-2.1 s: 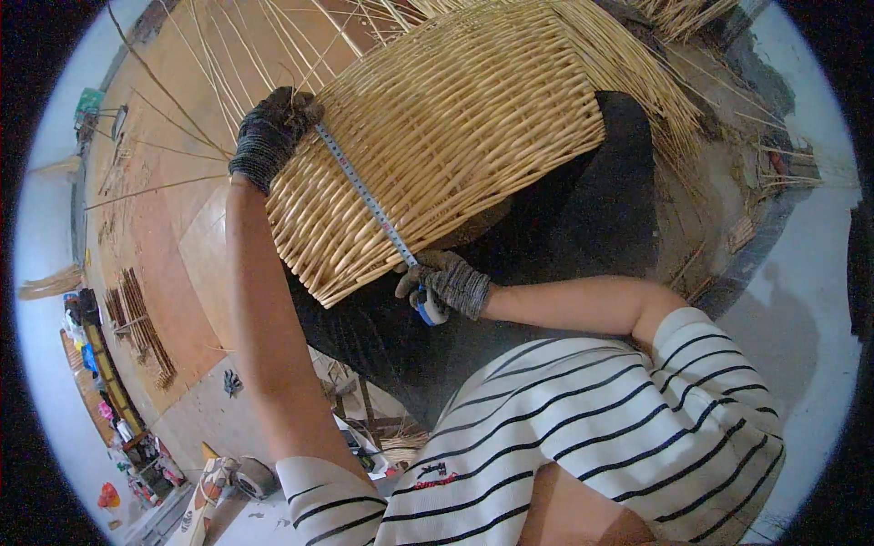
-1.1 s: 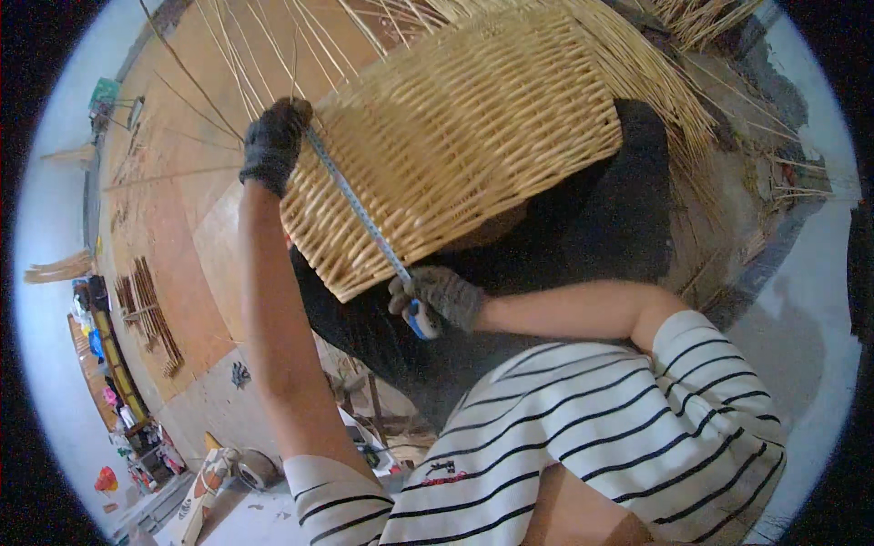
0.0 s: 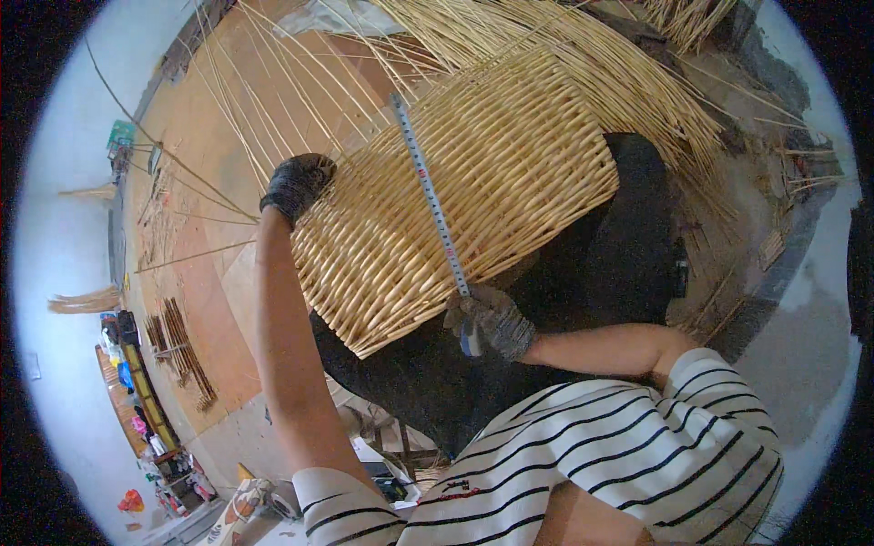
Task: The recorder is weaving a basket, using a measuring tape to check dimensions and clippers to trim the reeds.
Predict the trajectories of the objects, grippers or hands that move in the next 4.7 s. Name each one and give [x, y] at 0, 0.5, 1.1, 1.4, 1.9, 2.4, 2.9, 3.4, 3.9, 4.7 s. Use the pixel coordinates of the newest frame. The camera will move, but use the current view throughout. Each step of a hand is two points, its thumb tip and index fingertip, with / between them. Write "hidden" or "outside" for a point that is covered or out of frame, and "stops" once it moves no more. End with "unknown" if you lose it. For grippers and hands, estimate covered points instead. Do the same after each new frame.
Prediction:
woven wicker basket: [453, 198] [448, 198] [454, 196] [460, 193] [463, 191] [471, 182] [470, 195] [482, 192] [480, 184] [489, 184]
blue and white tape measure: [471, 339] [475, 330] [478, 330] [479, 332] [484, 328] [546, 295] [524, 335] [516, 324] [578, 294] [558, 312]
left hand: [329, 174]/[320, 174] [290, 158]/[301, 160] [360, 146]/[341, 149] [364, 135]/[350, 139] [378, 126]/[350, 138] [416, 102]/[400, 98] [380, 120]/[382, 120] [385, 129]/[386, 119] [456, 79]/[427, 82] [435, 84]/[423, 80]
right hand: [461, 306]/[452, 310] [466, 293]/[459, 297] [471, 293]/[458, 301] [472, 292]/[459, 298] [471, 291]/[460, 299] [543, 258]/[532, 264] [501, 294]/[490, 299] [499, 289]/[488, 299] [568, 254]/[554, 260] [544, 273]/[526, 271]

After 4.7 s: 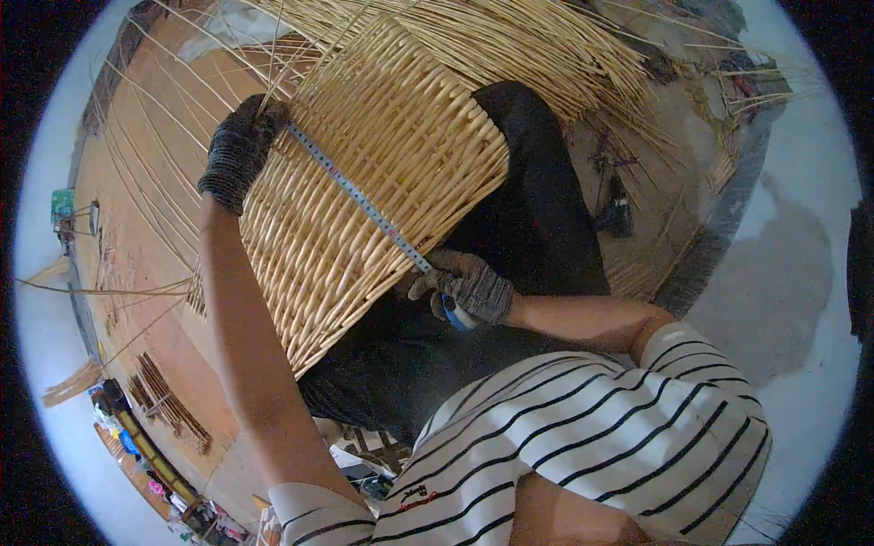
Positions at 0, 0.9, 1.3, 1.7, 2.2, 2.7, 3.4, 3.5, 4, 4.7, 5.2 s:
woven wicker basket: [362, 194] [350, 186] [356, 185] [361, 174] [361, 180] [377, 179] [370, 162] [363, 170] [359, 196] [341, 199] [342, 198]
blue and white tape measure: [456, 313] [516, 277] [541, 264] [543, 263] [532, 261] [519, 268] [543, 250] [538, 251] [559, 218] [477, 195] [456, 338]
left hand: [280, 111]/[274, 106] [324, 64]/[304, 66] [326, 64]/[314, 61] [350, 50]/[342, 50] [338, 55]/[332, 47] [348, 59]/[342, 46] [377, 56]/[359, 28] [375, 60]/[352, 43] [415, 62]/[369, 49] [241, 250]/[227, 240] [238, 251]/[222, 245]
right hand: [431, 277]/[416, 276] [495, 230]/[482, 238] [524, 217]/[508, 226] [525, 217]/[509, 226] [505, 211]/[496, 219] [499, 217]/[495, 218] [536, 199]/[517, 209] [529, 204]/[511, 216] [563, 163]/[544, 167] [458, 150]/[455, 150] [417, 307]/[426, 322]

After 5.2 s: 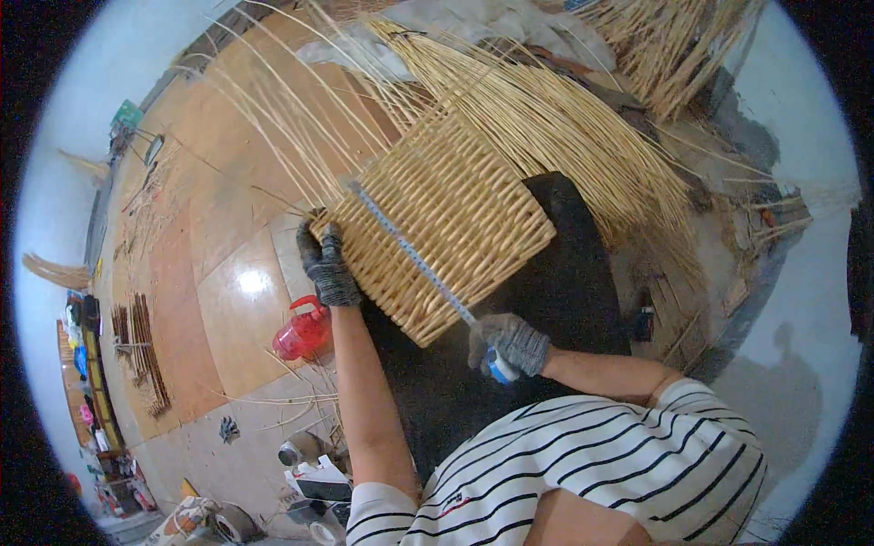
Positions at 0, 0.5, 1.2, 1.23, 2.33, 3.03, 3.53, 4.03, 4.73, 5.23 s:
woven wicker basket: [437, 225] [436, 231] [433, 227] [432, 225] [447, 231] [438, 229] [440, 225] [444, 222] [437, 227] [397, 223]
blue and white tape measure: [500, 366] [479, 370] [508, 342] [507, 344] [486, 362] [515, 336] [517, 339] [527, 334] [495, 348] [587, 304]
left hand: [330, 228]/[315, 217] [322, 222]/[310, 211] [357, 165]/[354, 159] [355, 159]/[352, 157] [375, 177]/[363, 164] [338, 150]/[329, 143] [404, 127]/[403, 117] [394, 120]/[383, 117] [378, 131]/[388, 127] [334, 161]/[333, 150]
right hand: [476, 329]/[477, 347] [459, 338]/[449, 346] [501, 298]/[491, 310] [501, 300]/[490, 312] [474, 315]/[463, 320] [515, 285]/[504, 296] [521, 284]/[509, 297] [522, 279]/[514, 290] [501, 294]/[489, 293] [607, 275]/[604, 276]

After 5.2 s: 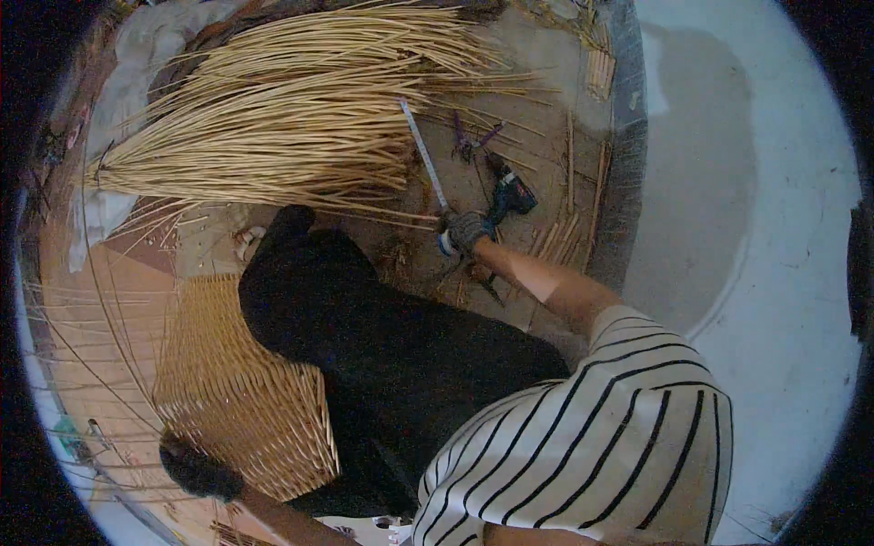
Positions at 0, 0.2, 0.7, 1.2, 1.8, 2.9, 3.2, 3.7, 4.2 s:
woven wicker basket: [246, 396] [244, 404] [239, 385] [222, 486] [233, 504] [232, 528] [229, 521] [231, 492] [230, 503]
purple-handled clippers: [471, 142] [471, 142] [459, 177] [444, 223] [288, 379] [215, 435] [223, 483] [264, 442] [258, 478]
left hand: [178, 440]/[167, 430] [191, 465]/[179, 455] [176, 451]/[180, 449] [276, 445]/[230, 426] [180, 449]/[163, 447] [183, 524]/[178, 508] [188, 524]/[180, 505] [249, 519]/[240, 515] [241, 510]/[224, 500]
right hand: [440, 220]/[440, 219] [420, 209]/[417, 207] [411, 150]/[402, 153] [460, 219]/[440, 207] [312, 430]/[266, 374] [259, 437]/[210, 411] [253, 470]/[208, 468] [298, 474]/[250, 430] [282, 479]/[228, 477]

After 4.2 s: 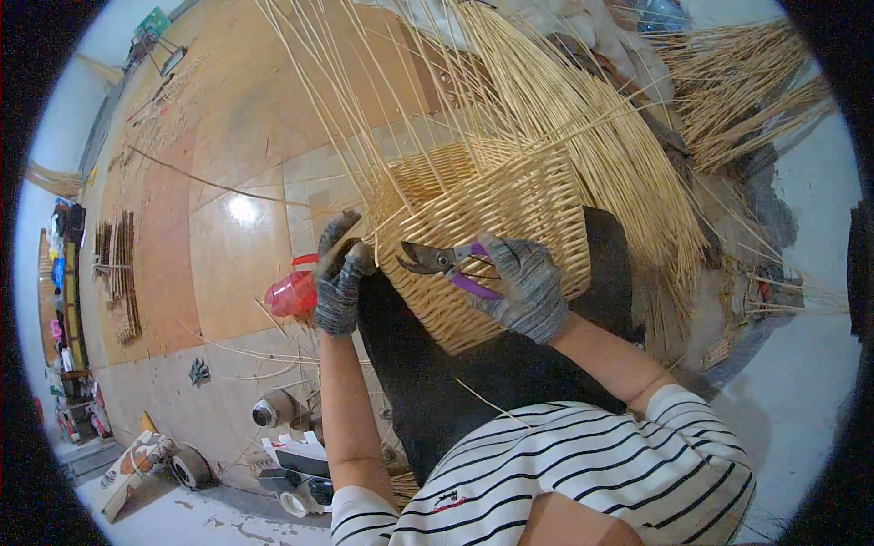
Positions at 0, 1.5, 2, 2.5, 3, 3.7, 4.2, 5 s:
woven wicker basket: [478, 239] [467, 223] [472, 221] [505, 215] [546, 194] [557, 187] [554, 169] [547, 160]
purple-handled clippers: [452, 265] [551, 261] [544, 269] [540, 276] [605, 218] [634, 173] [583, 183] [585, 177]
left hand: [363, 247]/[352, 218] [388, 267]/[358, 222] [386, 261]/[358, 227] [428, 286]/[403, 272] [515, 167]/[522, 152] [517, 193]/[529, 165] [546, 195]/[530, 160] [541, 194]/[528, 159]
right hand: [477, 294]/[488, 233] [538, 293]/[558, 252] [534, 296]/[554, 254] [540, 295]/[545, 261] [592, 245]/[600, 213] [600, 186]/[599, 175] [591, 210]/[591, 172] [586, 195]/[590, 186]

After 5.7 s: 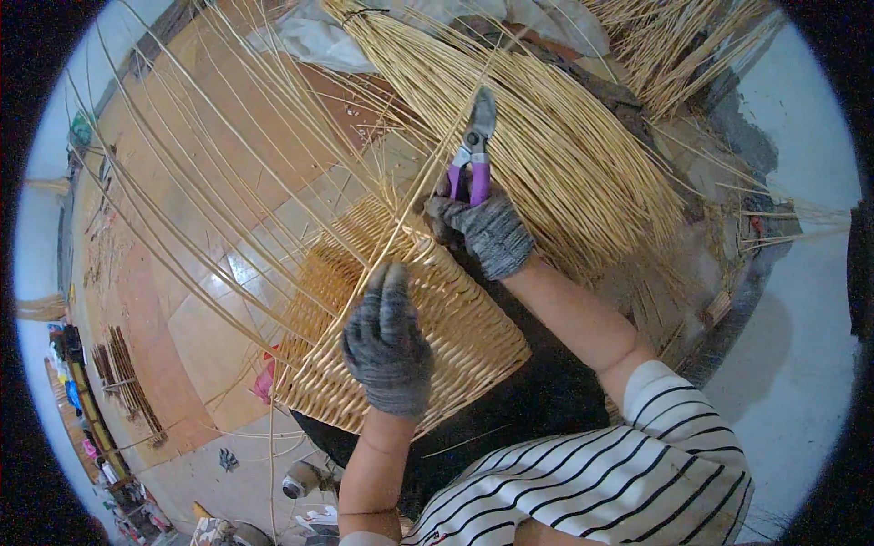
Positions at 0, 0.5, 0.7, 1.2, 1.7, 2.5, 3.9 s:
woven wicker basket: [402, 317] [403, 328] [402, 329] [402, 331] [407, 330] [374, 337] [380, 334]
purple-handled clippers: [472, 150] [518, 179] [505, 154] [539, 265] [487, 255] [477, 266] [491, 212]
left hand: [408, 305]/[399, 266] [375, 315]/[371, 291] [368, 322]/[357, 301] [388, 275]/[380, 252] [397, 270]/[392, 262] [402, 271]/[393, 257] [446, 298]/[417, 265]
right hand: [428, 210]/[442, 202] [453, 220]/[467, 214] [441, 202]/[454, 195] [519, 296]/[535, 239] [480, 298]/[492, 234] [457, 269]/[430, 248] [461, 254]/[447, 237]

